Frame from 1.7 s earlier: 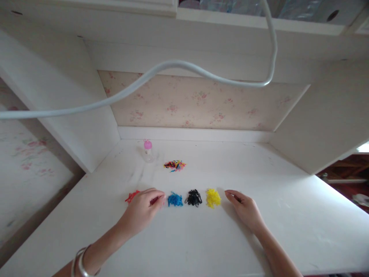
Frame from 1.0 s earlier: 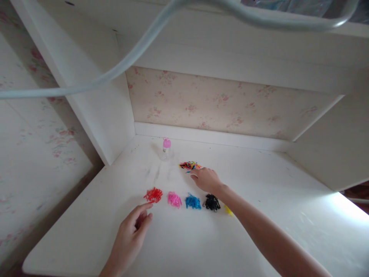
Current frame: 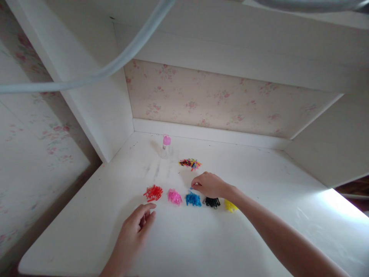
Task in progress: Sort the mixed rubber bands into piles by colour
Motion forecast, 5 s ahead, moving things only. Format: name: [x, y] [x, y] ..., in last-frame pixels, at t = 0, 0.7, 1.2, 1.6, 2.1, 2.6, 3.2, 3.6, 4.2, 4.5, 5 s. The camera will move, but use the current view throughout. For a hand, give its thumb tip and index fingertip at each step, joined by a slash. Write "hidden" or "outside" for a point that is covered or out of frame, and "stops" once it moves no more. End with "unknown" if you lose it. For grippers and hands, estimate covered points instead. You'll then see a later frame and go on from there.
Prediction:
red rubber band: hidden hidden hidden hidden [191, 167] [159, 180] hidden hidden hidden hidden hidden
left hand: [155, 214]/[155, 208] [158, 214]/[158, 210] [177, 190]/[178, 191] [193, 173]/[192, 173] [194, 170]/[191, 170] [156, 182]/[156, 184] [148, 204]/[148, 201] [146, 216]/[146, 213] [146, 215]/[148, 211] stops
right hand: [195, 185]/[193, 188] [205, 189]/[195, 187] [222, 187]/[211, 186] [255, 219]/[248, 214] [256, 221]/[248, 216] [253, 220]/[246, 214] [220, 186]/[215, 184] [198, 171]/[198, 170] [196, 169]/[198, 170] [199, 168]/[199, 171] [207, 171]/[206, 174]

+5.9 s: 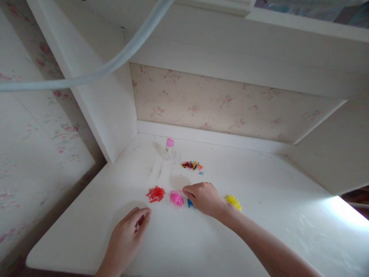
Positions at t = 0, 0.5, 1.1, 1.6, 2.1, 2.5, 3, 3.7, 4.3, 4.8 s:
blue rubber band: [201, 173] [201, 173] [201, 173] [201, 173] [201, 180] [196, 193] stops
pink rubber band: hidden hidden hidden hidden hidden hidden hidden [201, 169] [203, 173] [179, 190]
left hand: [150, 216]/[152, 213] [150, 217]/[152, 214] [189, 190]/[190, 193] [204, 176]/[204, 171] [203, 182]/[202, 183] [199, 192]/[197, 197] [180, 196]/[183, 199] [155, 217]/[160, 214] stops
right hand: [187, 191]/[190, 197] [189, 190]/[190, 196] [225, 232]/[219, 233] [229, 233]/[222, 232] [229, 233]/[221, 232] [229, 232]/[221, 232] [228, 224]/[221, 227] [201, 171]/[201, 172] [205, 173]/[204, 176] [182, 189]/[181, 191]

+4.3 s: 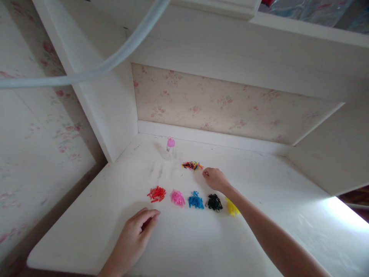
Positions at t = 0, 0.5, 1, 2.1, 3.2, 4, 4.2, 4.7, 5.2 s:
pink rubber band: [204, 174] [180, 190] hidden hidden hidden hidden hidden hidden hidden
pink rubber band: hidden hidden hidden [190, 167] [181, 185] [179, 189] stops
left hand: [157, 218]/[162, 215] [159, 218]/[162, 216] [159, 218]/[163, 216] [193, 171]/[189, 167] [181, 182]/[181, 187] [160, 197]/[162, 199] [148, 219]/[149, 217] [144, 221]/[146, 218] [145, 221]/[146, 219]
right hand: [206, 173]/[204, 176] [184, 189]/[182, 191] [190, 186]/[189, 191] [237, 227]/[230, 228] [235, 227]/[229, 228] [233, 213]/[228, 217] [212, 189]/[208, 191] [185, 170]/[185, 170] [192, 172]/[190, 174]

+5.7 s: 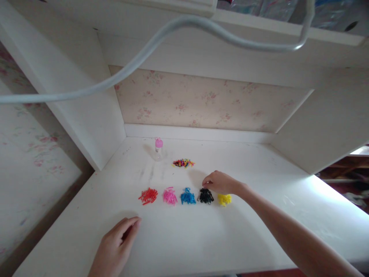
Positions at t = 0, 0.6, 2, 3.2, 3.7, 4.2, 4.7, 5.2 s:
black rubber band: hidden hidden [178, 164] [198, 177] [199, 186] [199, 186] hidden hidden
black rubber band: hidden hidden hidden hidden hidden [179, 172] [176, 173] [187, 178]
left hand: [138, 226]/[140, 222] [171, 195]/[173, 198] [182, 166]/[179, 167] [200, 176]/[199, 178] [201, 177]/[200, 179] [148, 206]/[148, 204] [144, 213]/[146, 211] [145, 215]/[148, 212]
right hand: [206, 185]/[204, 188] [243, 207]/[238, 205] [244, 210]/[237, 209] [243, 210]/[237, 209] [243, 210]/[237, 210] [230, 196]/[225, 196] [177, 174]/[178, 174] [190, 176]/[187, 179]

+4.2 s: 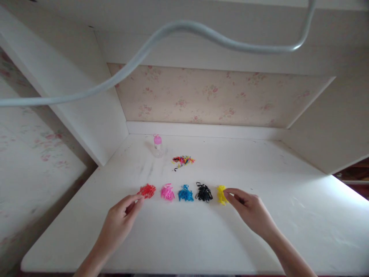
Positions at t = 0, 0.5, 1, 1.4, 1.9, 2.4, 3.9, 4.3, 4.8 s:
black rubber band: [175, 169] [174, 170] [185, 175] [198, 184] stops
left hand: [142, 202]/[143, 200] [139, 208]/[142, 206] [140, 210]/[144, 208] [143, 211]/[145, 208] [154, 197]/[156, 198] [178, 166]/[178, 168] [174, 162]/[177, 163] [172, 166]/[172, 162] [168, 165]/[167, 160]
right hand: [227, 195]/[223, 195] [175, 170]/[177, 171] [187, 173]/[185, 176] [205, 182]/[203, 186] [230, 181]/[226, 183] [240, 195]/[235, 194] [239, 196]/[234, 197] stops

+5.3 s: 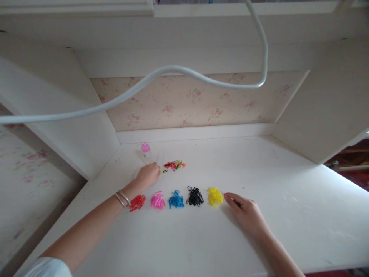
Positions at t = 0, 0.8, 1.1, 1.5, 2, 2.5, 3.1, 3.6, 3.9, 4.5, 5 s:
yellow rubber band: [160, 172] [208, 188] [213, 188] hidden hidden hidden hidden hidden hidden hidden hidden
black rubber band: [165, 171] [165, 171] [165, 171] [165, 171] [165, 171] [163, 172] [179, 177] hidden hidden hidden hidden
left hand: [160, 175]/[159, 171] [207, 186]/[205, 185] [211, 187]/[209, 183] [178, 187]/[181, 192] [139, 229]/[144, 226] [137, 228]/[144, 228] [139, 230]/[146, 228] [143, 230]/[148, 228] [156, 207]/[159, 209] [176, 170]/[173, 169] [170, 171]/[171, 171]
right hand: [228, 198]/[224, 198] [228, 195]/[225, 197] [228, 195]/[225, 197] [227, 195]/[224, 197] [200, 177]/[200, 180] [163, 171]/[165, 172] [178, 175]/[178, 178] [197, 184]/[196, 190] [226, 186]/[224, 187] [242, 202]/[240, 201] [242, 202]/[240, 201]

